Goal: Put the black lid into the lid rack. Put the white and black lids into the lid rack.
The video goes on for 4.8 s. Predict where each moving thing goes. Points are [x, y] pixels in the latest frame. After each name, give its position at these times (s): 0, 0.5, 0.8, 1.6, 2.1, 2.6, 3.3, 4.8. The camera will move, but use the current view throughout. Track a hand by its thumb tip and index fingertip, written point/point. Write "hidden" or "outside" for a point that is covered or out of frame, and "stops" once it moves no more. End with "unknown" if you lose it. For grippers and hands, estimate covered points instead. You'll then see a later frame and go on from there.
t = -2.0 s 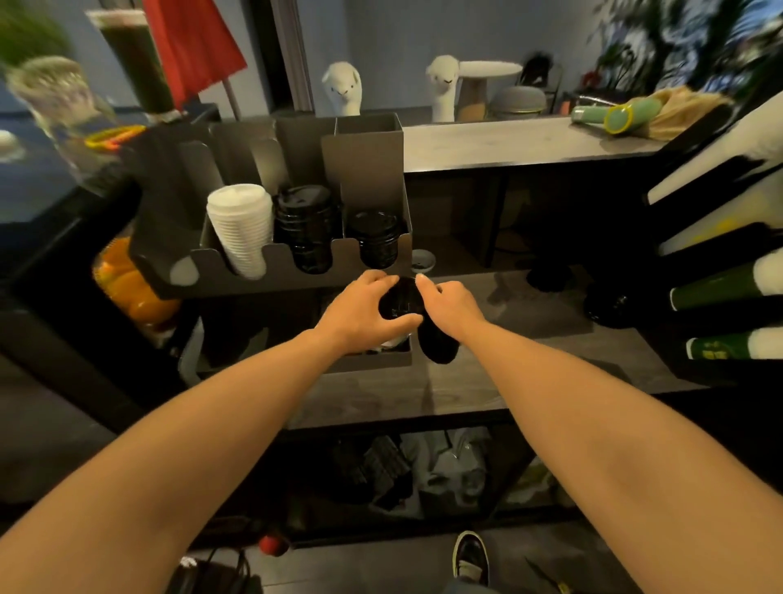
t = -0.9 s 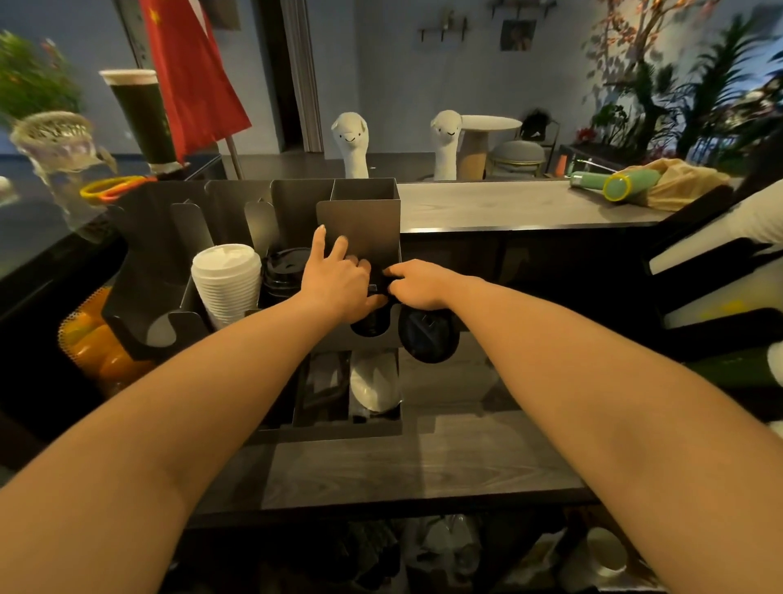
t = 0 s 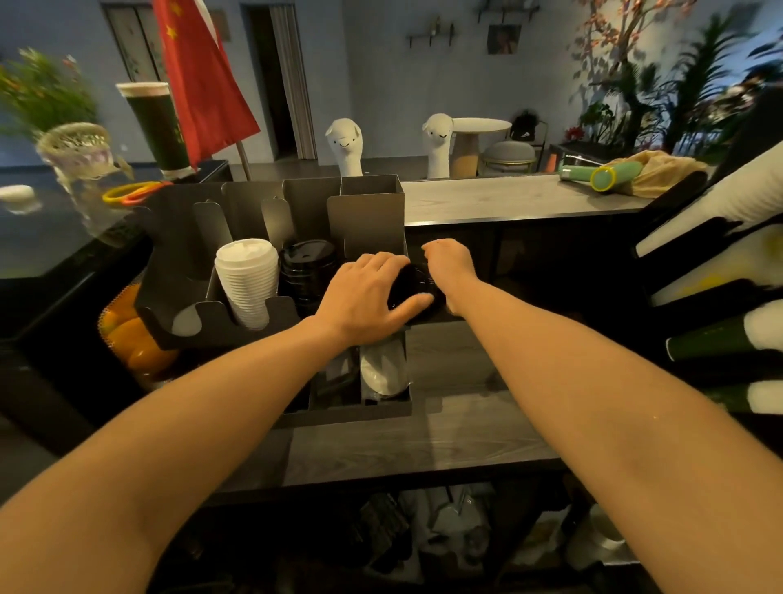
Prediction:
black cup lid: [417, 282] [386, 282] [386, 266] [382, 276] [377, 271] stops
white cup lid: [419, 307] [419, 307] [419, 307] [419, 307] [419, 307] [419, 307] [419, 307] [479, 334]
black cup lid: [545, 321] [545, 321] [545, 321] [545, 321] [545, 321] [545, 321] [545, 321] [508, 339]
left hand: [427, 291]/[406, 260] [400, 302]/[387, 264] [395, 276]/[380, 245] [390, 277]/[373, 262] [408, 304]/[396, 313] [472, 361]/[459, 347] [455, 325]/[438, 308] [476, 337]/[472, 340]
right hand: [430, 248]/[419, 245] [407, 243]/[401, 247] [394, 244]/[387, 241] [388, 259]/[385, 263] [425, 302]/[428, 289] [492, 359]/[500, 346] [543, 325]/[543, 315] [506, 343]/[506, 343]

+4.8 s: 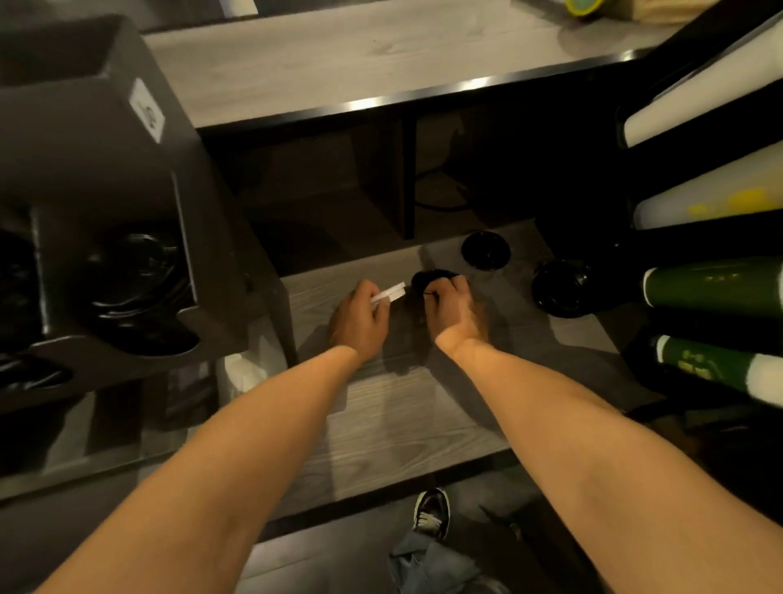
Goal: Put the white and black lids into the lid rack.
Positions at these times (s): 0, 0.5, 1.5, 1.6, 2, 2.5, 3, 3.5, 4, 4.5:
white cup lid: [388, 294] [334, 403] outside outside outside outside outside outside stops
black cup lid: [433, 285] [377, 418] outside outside outside outside outside outside outside outside
left hand: [385, 297]/[380, 302] [306, 374]/[325, 346] outside outside outside outside outside outside outside outside
right hand: [429, 295]/[431, 292] [372, 390]/[372, 372] outside/[6, 373] outside outside outside outside outside outside outside

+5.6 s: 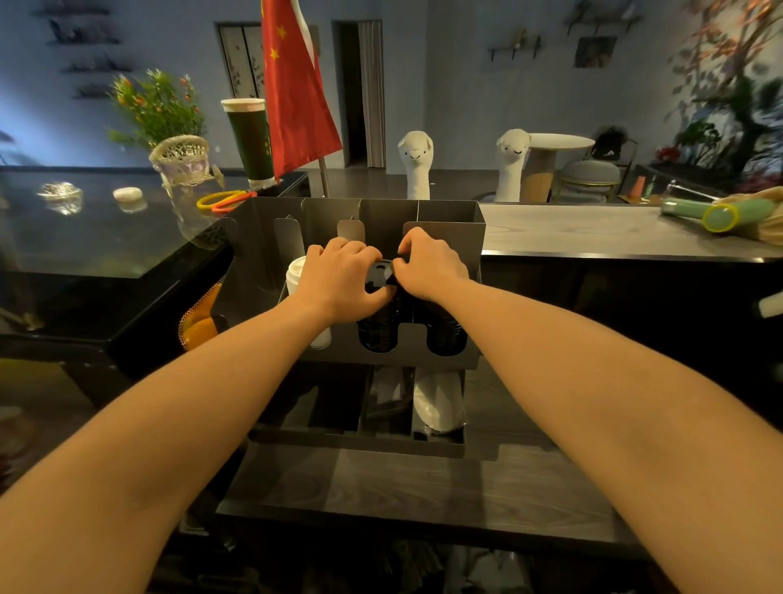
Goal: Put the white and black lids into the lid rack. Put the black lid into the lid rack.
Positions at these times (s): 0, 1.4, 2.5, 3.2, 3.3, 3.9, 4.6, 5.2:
black cup lid: hidden [652, 376] [626, 395] [639, 400] [639, 400] [621, 375] [474, 381] [426, 336]
black cup lid: hidden [723, 416] [696, 408] [696, 399] [694, 398] [669, 369] [512, 433] [471, 391]
left hand: [393, 283]/[379, 257] [632, 438]/[621, 412] [643, 428]/[608, 391] [643, 422]/[618, 397] [646, 422]/[620, 391] [629, 401]/[613, 350] [493, 410]/[458, 346] [444, 361]/[426, 313]
right hand: [394, 257]/[400, 245] [697, 444]/[702, 433] [671, 434]/[681, 436] [675, 421]/[690, 426] [669, 416]/[693, 422] [663, 372]/[673, 377] [514, 375]/[501, 394] [453, 324]/[471, 365]

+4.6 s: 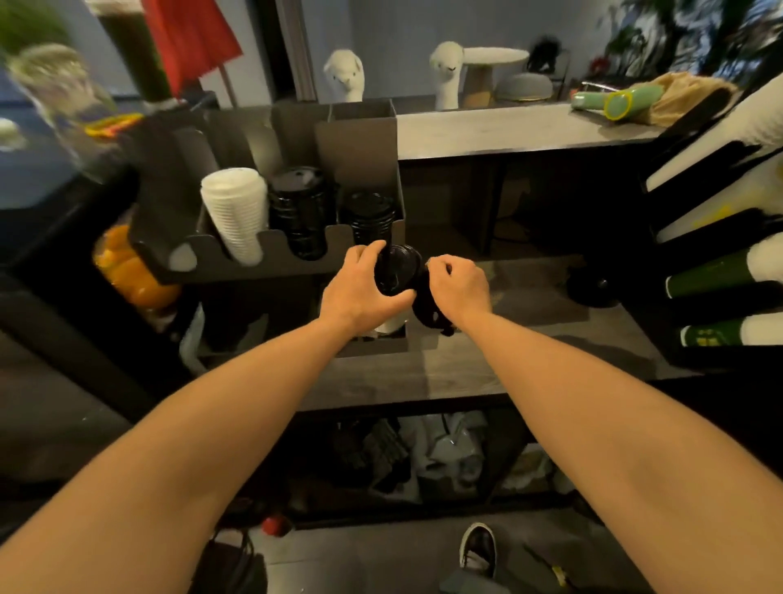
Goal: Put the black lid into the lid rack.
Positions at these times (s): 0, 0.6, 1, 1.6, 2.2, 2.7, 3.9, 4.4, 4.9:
black cup lid: [399, 269] [345, 230] [366, 193] [368, 206] hidden hidden hidden [368, 201] [368, 201]
black cup lid: [433, 306] [389, 269] [412, 231] [415, 230] [409, 209] [335, 197] [303, 180] [297, 177] [297, 177]
left hand: [416, 290]/[382, 240] [363, 247]/[345, 208] [383, 195]/[360, 189] [380, 204]/[370, 201] [390, 190]/[385, 171] [349, 209]/[337, 183] [323, 185]/[294, 185] [316, 170]/[307, 163] [432, 232]/[430, 237]
right hand: [432, 258]/[424, 278] [370, 214]/[389, 248] [397, 191]/[381, 180] [393, 198]/[379, 201] [405, 173]/[396, 175] [340, 163]/[338, 169] [321, 164]/[324, 171] [332, 149]/[338, 146] [448, 220]/[452, 215]

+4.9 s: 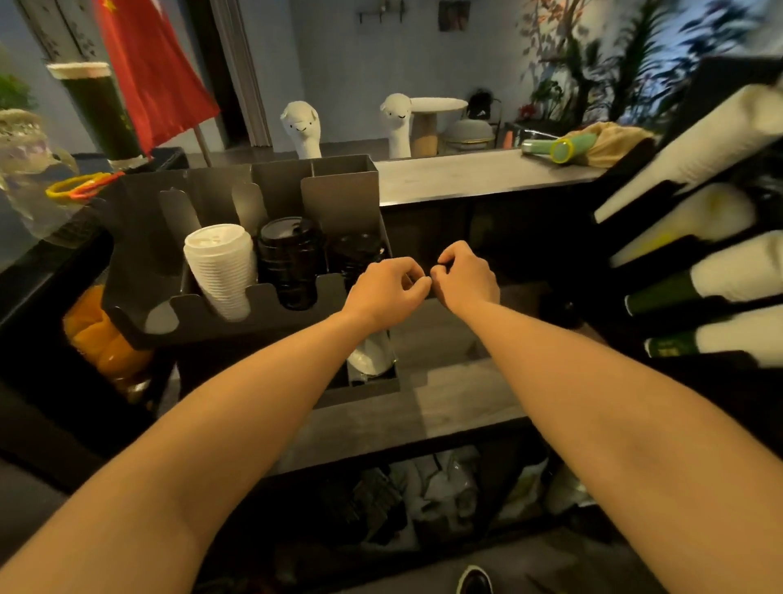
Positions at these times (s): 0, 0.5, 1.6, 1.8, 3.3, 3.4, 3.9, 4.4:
stack of black cup lids: [559, 306] [559, 306] [560, 315] [562, 315] [442, 345] [437, 353] [412, 335] [414, 311]
black cup lid: hidden hidden hidden hidden hidden hidden [390, 331] [365, 291]
left hand: [428, 277]/[427, 282] [530, 331]/[524, 322] [549, 321]/[550, 325] [548, 313]/[545, 330] [450, 348]/[425, 319] [441, 360]/[422, 323] [420, 353]/[393, 305] [385, 312]/[349, 253]
right hand: [439, 265]/[442, 259] [565, 332]/[571, 328] [563, 331]/[563, 329] [561, 333]/[567, 331] [438, 329]/[435, 336] [428, 337]/[420, 348] [408, 315]/[398, 331] [389, 301]/[407, 281]

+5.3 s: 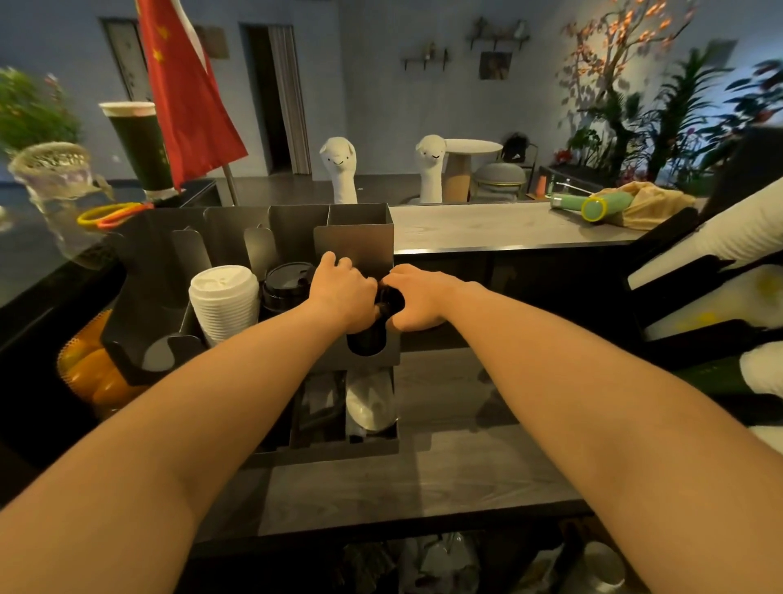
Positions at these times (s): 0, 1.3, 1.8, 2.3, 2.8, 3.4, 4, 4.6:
stack of black cup lids: [398, 301] [406, 298] [422, 330] [421, 356] [416, 334] [394, 301] [391, 298] [423, 316]
black cup lid: hidden hidden [401, 328] [372, 342] [369, 315] [369, 306] [366, 308] hidden
left hand: [380, 302]/[363, 288] [390, 309]/[369, 290] [423, 363]/[405, 291] [393, 377]/[367, 304] [386, 331]/[361, 282] [376, 304]/[360, 298] [382, 304]/[359, 291] [406, 341]/[393, 271]
right hand: [386, 326]/[383, 289] [391, 320]/[392, 278] [405, 299]/[397, 306] [394, 323]/[385, 341] [391, 308]/[392, 284] [386, 321]/[384, 309] [386, 323]/[378, 299] [397, 292]/[397, 289]

